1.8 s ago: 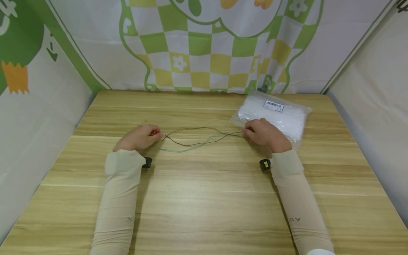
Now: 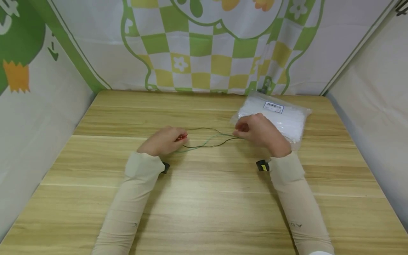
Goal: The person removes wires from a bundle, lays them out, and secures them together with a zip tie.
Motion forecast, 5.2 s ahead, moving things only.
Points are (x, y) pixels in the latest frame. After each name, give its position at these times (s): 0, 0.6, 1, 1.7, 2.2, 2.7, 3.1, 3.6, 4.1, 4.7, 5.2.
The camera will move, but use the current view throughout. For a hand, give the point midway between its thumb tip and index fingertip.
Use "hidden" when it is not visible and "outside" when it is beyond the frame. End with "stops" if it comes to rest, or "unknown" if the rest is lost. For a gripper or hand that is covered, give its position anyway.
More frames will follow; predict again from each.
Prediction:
red wire: hidden hidden hidden (215, 140) (213, 145) (213, 133) (213, 129) (211, 128) (210, 127) (208, 131) (209, 131)
left hand: (180, 142) (192, 146) (198, 150) (200, 147) (202, 148) (182, 138) (171, 134) (164, 135) (160, 133) stops
right hand: (229, 134) (216, 144) (211, 148) (216, 142) (213, 144) (231, 133) (242, 127) (247, 125) (247, 127) (248, 133) (248, 131)

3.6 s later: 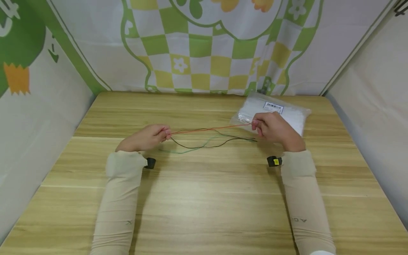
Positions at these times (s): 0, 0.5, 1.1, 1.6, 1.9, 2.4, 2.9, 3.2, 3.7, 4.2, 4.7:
red wire: (211, 128) (209, 128) (208, 131) (209, 131) (209, 132) (209, 132) (209, 135) (208, 137) stops
left hand: (165, 135) (160, 134) (159, 135) (160, 136) (160, 137) (161, 138) (163, 140) (162, 141) (158, 138) (170, 139) (181, 141)
right hand: (247, 126) (247, 128) (248, 134) (248, 131) (248, 132) (248, 133) (245, 135) (244, 137) (246, 135) (238, 136) (228, 143)

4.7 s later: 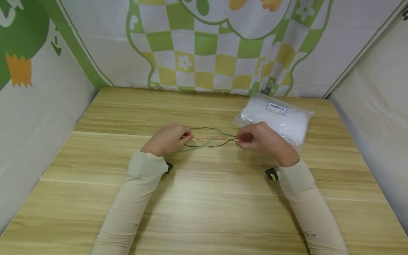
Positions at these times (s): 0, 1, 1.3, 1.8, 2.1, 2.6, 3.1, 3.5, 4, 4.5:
orange wire: hidden hidden hidden (222, 139) (220, 145) (222, 138) (219, 131) (218, 129) (218, 130) (217, 133)
left hand: (184, 140) (204, 144) (209, 147) (205, 147) (208, 150) (197, 142) (180, 135) (173, 134) (171, 134) (161, 130)
right hand: (231, 143) (211, 149) (209, 150) (226, 141) (218, 148) (234, 138) (245, 133) (249, 132) (249, 133) (258, 133)

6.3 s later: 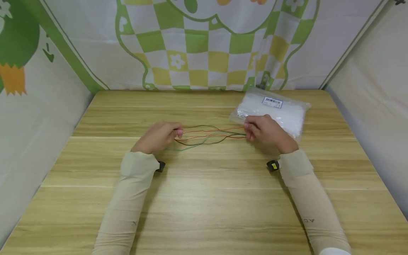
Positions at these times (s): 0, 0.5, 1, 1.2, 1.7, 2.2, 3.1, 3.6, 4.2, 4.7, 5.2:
orange wire: (214, 130) (212, 132) (211, 139) stops
gray-brown wire: hidden hidden hidden hidden hidden hidden hidden hidden (217, 142) (216, 134) (216, 129)
left hand: (177, 135) (174, 135) (177, 136) (177, 136) (186, 140) (201, 148) (209, 153) (208, 150) (203, 148) (191, 140) (179, 136)
right hand: (238, 128) (239, 132) (234, 134) (238, 136) (231, 136) (214, 146) (211, 148) (211, 147) (218, 143) (232, 134) (241, 127)

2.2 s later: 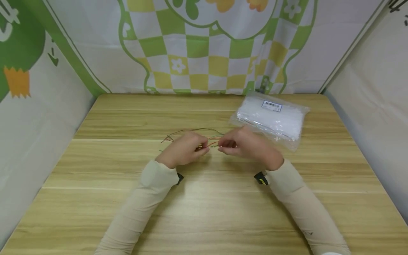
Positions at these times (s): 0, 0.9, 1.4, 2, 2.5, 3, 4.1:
gray-brown wire: hidden hidden hidden (217, 145) (216, 137) (216, 131) (213, 129)
left hand: (201, 150) (209, 155) (208, 153) (203, 150) (191, 142) (179, 138) (164, 138)
right hand: (214, 149) (211, 150) (211, 149) (218, 146) (231, 137) (241, 130) (248, 129)

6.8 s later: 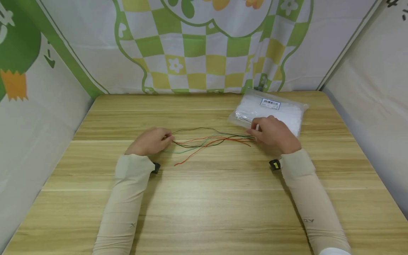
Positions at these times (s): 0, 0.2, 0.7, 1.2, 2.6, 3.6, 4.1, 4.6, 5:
yellow wire: hidden hidden hidden hidden (214, 146) (214, 132) (213, 129) stops
left hand: (166, 141) (172, 141) (187, 145) (197, 149) (208, 151) (181, 140) (171, 137) (171, 138) (167, 137)
right hand: (243, 133) (241, 133) (229, 138) (207, 150) (212, 147) (234, 129) (242, 126) stops

